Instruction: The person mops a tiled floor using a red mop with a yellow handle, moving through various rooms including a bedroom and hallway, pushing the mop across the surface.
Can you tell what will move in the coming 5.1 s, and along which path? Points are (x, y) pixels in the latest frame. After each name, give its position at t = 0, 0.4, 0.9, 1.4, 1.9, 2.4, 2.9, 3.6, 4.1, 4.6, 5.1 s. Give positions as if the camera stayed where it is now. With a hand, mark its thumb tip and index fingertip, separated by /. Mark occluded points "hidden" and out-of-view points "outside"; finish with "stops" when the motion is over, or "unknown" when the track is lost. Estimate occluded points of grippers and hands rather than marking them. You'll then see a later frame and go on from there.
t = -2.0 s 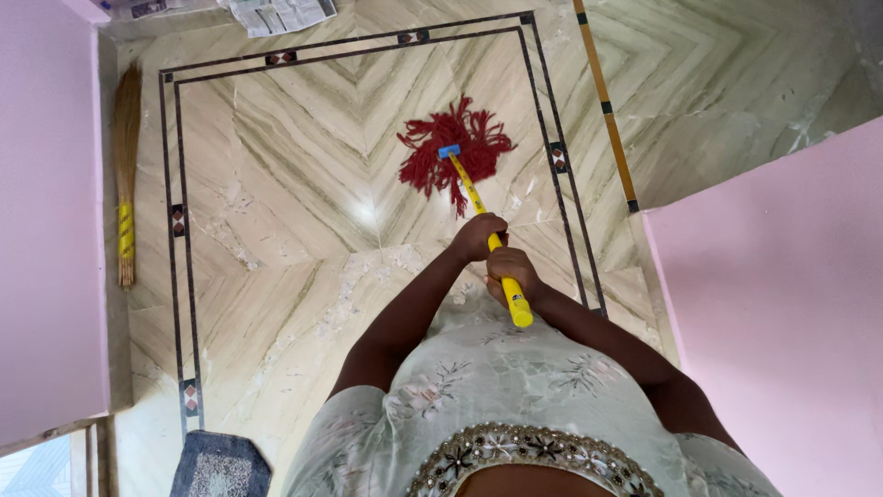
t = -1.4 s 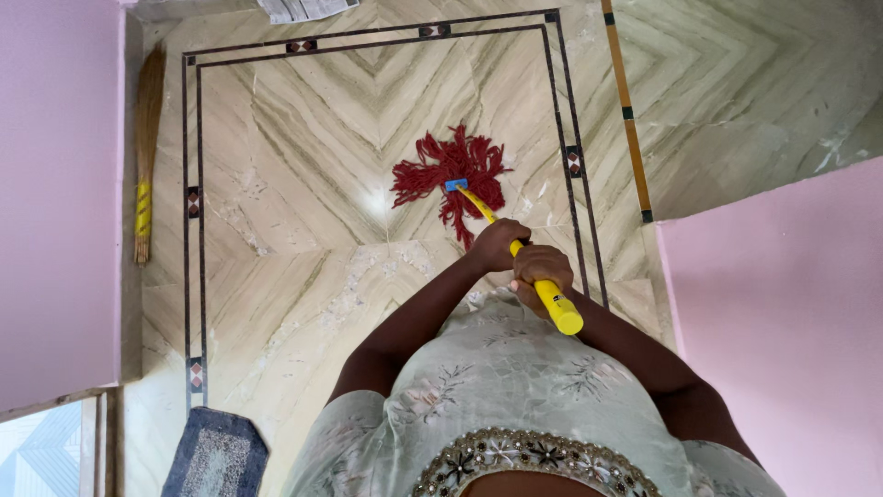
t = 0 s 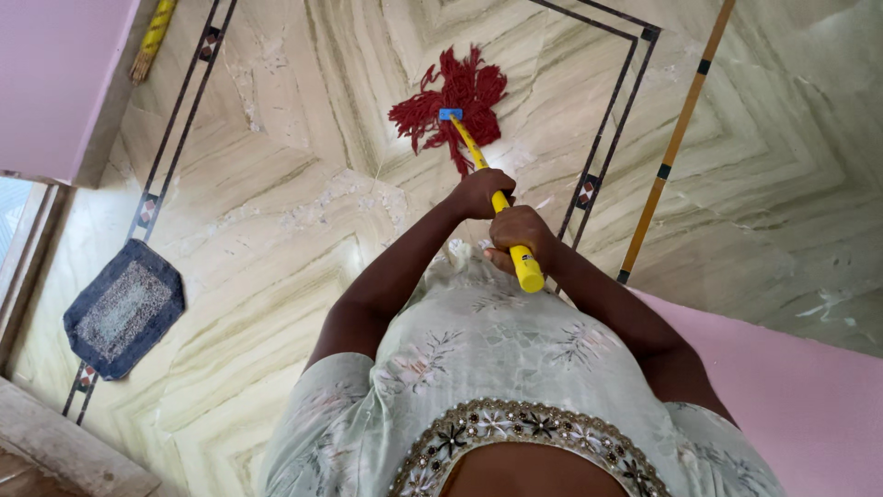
red string mop with yellow handle: (470, 146) (475, 133) (470, 128) (430, 96) (384, 93) (317, 65) (276, 61) outside outside outside outside
left hand: (512, 204)/(501, 198) (517, 191)/(502, 184) (509, 180)/(499, 177) (478, 156)/(467, 157) (439, 162)/(434, 154) (386, 130)/(374, 126) (382, 127)/(369, 118) (397, 65)/(385, 64) (375, 7)/(358, 13) outside outside
right hand: (488, 254)/(508, 250) (495, 240)/(515, 236) (489, 231)/(508, 226) (445, 193)/(457, 192) (371, 168)/(389, 162) (301, 129)/(320, 126) (301, 106)/(313, 109) (310, 50)/(324, 46) outside outside outside

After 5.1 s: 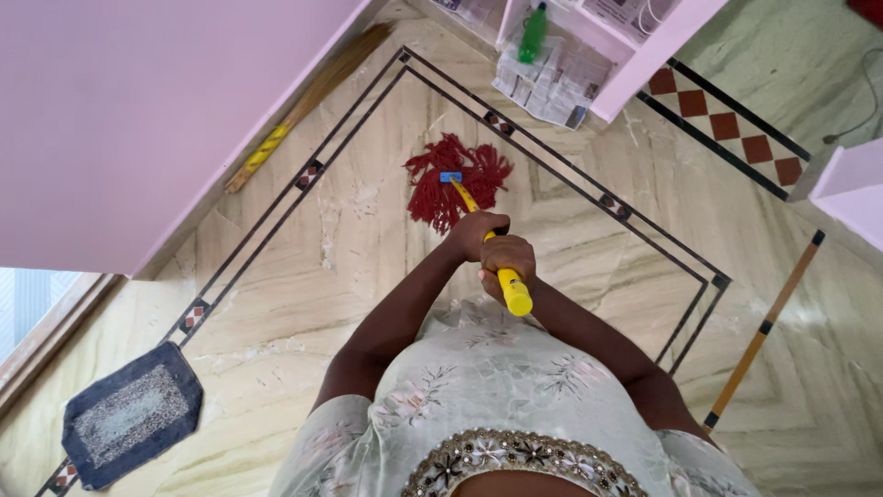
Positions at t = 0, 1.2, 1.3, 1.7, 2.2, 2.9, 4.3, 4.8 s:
red string mop with yellow handle: (468, 199) (402, 127) (404, 119) (436, 103) (556, 101) (663, 232) (618, 279) (641, 313)
left hand: (506, 248)/(499, 236) (447, 187)/(437, 182) (448, 176)/(438, 173) (485, 169)/(472, 167) (568, 182)/(555, 174) (600, 287)/(599, 273) (522, 278)/(537, 278) (552, 304)/(565, 307)
right hand: (477, 269)/(493, 270) (392, 207)/(403, 207) (396, 196)/(406, 195) (442, 175)/(449, 174) (535, 151)/(541, 152) (604, 210)/(605, 218) (576, 206)/(582, 208) (607, 240)/(604, 249)

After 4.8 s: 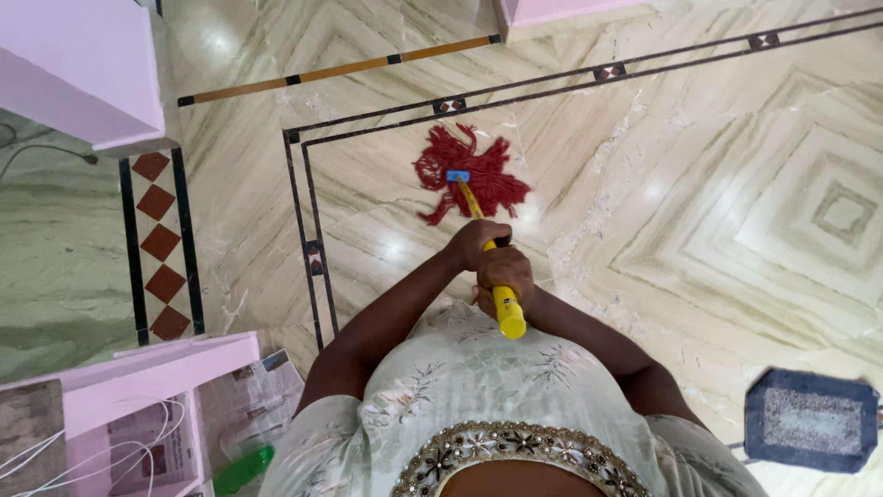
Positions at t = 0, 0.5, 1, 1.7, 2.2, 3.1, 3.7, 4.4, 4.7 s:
red string mop with yellow handle: (472, 203) (465, 159) (627, 142) (700, 169) (708, 102) (751, 229) (786, 240) (804, 377) (807, 386)
left hand: (508, 258)/(498, 247) (531, 200)/(514, 197) (636, 214)/(621, 204) (660, 241)/(662, 231) (680, 191)/(687, 176) (668, 261)/(678, 258) (699, 278)/(708, 273) (709, 391)/(722, 390) (708, 404)/(725, 401)
right hand: (473, 286)/(488, 283) (530, 215)/(540, 218) (623, 203)/(635, 203) (680, 198)/(691, 211) (716, 150)/(721, 163) (712, 187)/(714, 198) (727, 232)/(734, 238) (771, 352)/(774, 360) (784, 365)/(790, 380)

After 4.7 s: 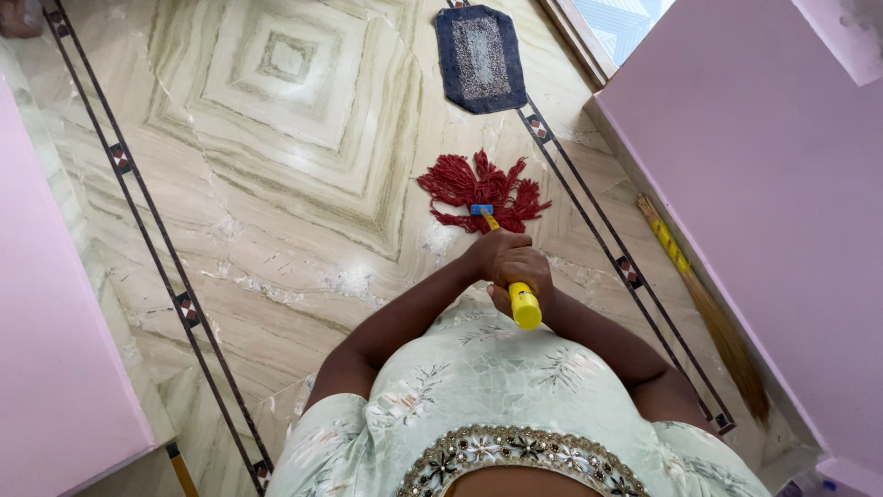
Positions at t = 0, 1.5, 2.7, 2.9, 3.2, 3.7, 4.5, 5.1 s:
red string mop with yellow handle: (493, 224) (305, 139) (262, 83) (244, 66) (235, 48) (250, 8) (146, 21) (44, 47)
left hand: (528, 275)/(520, 257) (367, 178)/(357, 176) (329, 128)/(321, 129) (320, 99)/(309, 102) (334, 83)/(321, 76) (327, 52)/(318, 53) (252, 46)/(240, 49) (145, 63)/(139, 73)
right hand: (490, 288)/(503, 283) (312, 204)/(326, 201) (273, 147)/(278, 143) (274, 109)/(282, 106) (285, 45)/(297, 44) (274, 41)/(282, 33) (177, 11)/outside (81, 52)/(84, 42)

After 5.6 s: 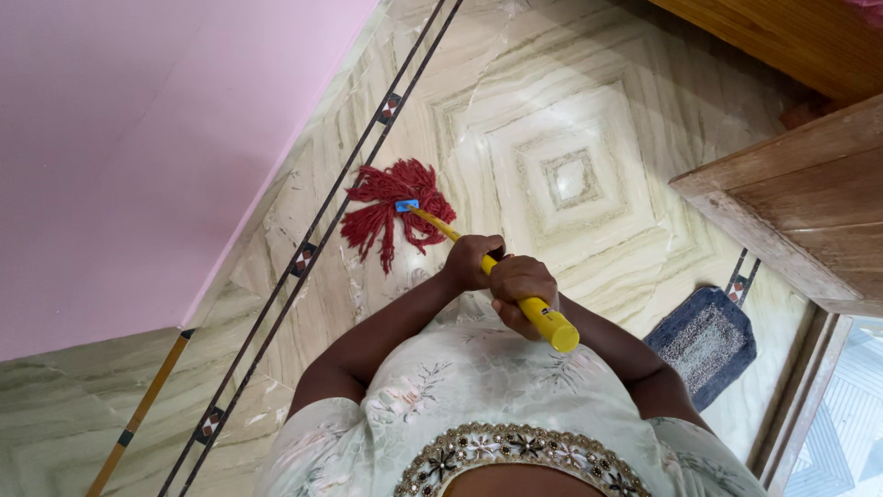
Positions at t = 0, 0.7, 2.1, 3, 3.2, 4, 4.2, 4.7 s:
red string mop with yellow handle: (440, 225) (452, 140) (504, 17) (605, 32) (587, 18) (663, 66) (674, 70) (720, 62)
left hand: (514, 260)/(494, 259) (502, 189)/(488, 187) (559, 92)/(545, 89) (578, 115)/(579, 110) (562, 111)/(566, 104) (616, 134)/(618, 129) (622, 136)/(624, 137) (664, 143)/(663, 133)
right hand: (495, 299)/(508, 303) (478, 215)/(490, 215) (561, 60)/(570, 66) (561, 25)/(565, 35) (546, 4)/(555, 18) (616, 54)/(620, 53) (638, 36)/(643, 45) (676, 76)/(675, 87)

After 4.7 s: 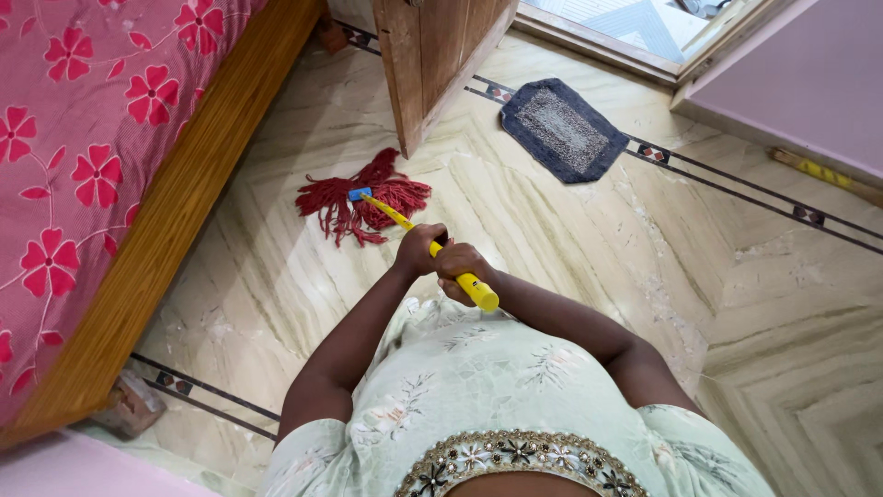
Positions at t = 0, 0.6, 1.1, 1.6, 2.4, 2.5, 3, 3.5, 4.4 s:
red string mop with yellow handle: (395, 215) (434, 192) (318, 159) (302, 162) (294, 147) (298, 143) (307, 103) (308, 114) (262, 95)
left hand: (456, 243)/(443, 243) (451, 228)/(444, 232) (376, 206)/(366, 205) (362, 210)/(359, 201) (358, 197)/(352, 189) (362, 190)/(357, 184) (362, 146)/(352, 146) (379, 158)/(370, 148) (326, 145)/(320, 142)
right hand: (441, 282)/(453, 283) (389, 254)/(401, 250) (321, 234)/(336, 236) (298, 221)/(314, 223) (288, 198)/(303, 199) (293, 192)/(306, 192) (315, 163)/(324, 162) (328, 143)/(342, 142) (249, 139)/(261, 138)

